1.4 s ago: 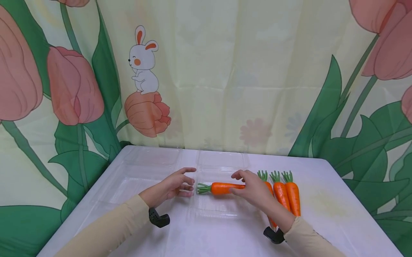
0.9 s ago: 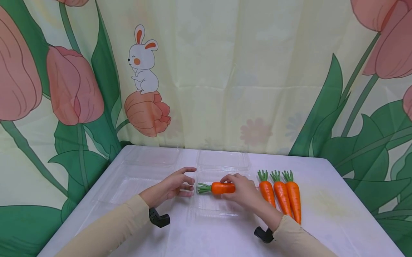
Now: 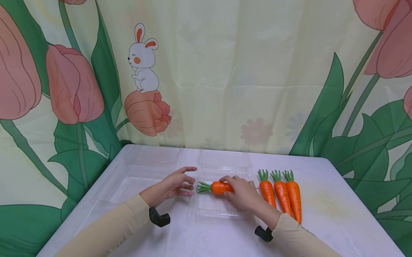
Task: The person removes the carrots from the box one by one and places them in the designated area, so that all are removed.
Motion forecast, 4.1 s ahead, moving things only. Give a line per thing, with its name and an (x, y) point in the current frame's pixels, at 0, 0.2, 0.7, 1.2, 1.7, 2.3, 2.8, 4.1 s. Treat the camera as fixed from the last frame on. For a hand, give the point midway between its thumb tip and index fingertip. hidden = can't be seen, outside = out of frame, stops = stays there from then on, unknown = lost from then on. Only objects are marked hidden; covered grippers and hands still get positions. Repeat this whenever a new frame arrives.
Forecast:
orange toy carrot with green top: (222, 188) (222, 187) (222, 185) (225, 180) (231, 179) (238, 177) (247, 175) (277, 184)
right hand: (224, 190) (223, 189) (224, 188) (228, 182) (232, 178) (239, 172) (252, 170) (283, 177)

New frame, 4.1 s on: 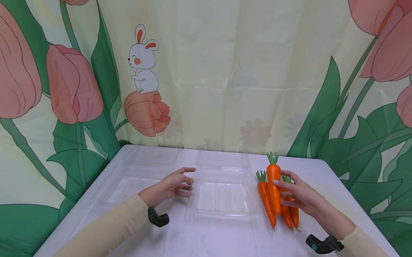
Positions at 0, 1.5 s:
orange toy carrot with green top: (275, 184) (307, 200)
right hand: (281, 178) (312, 194)

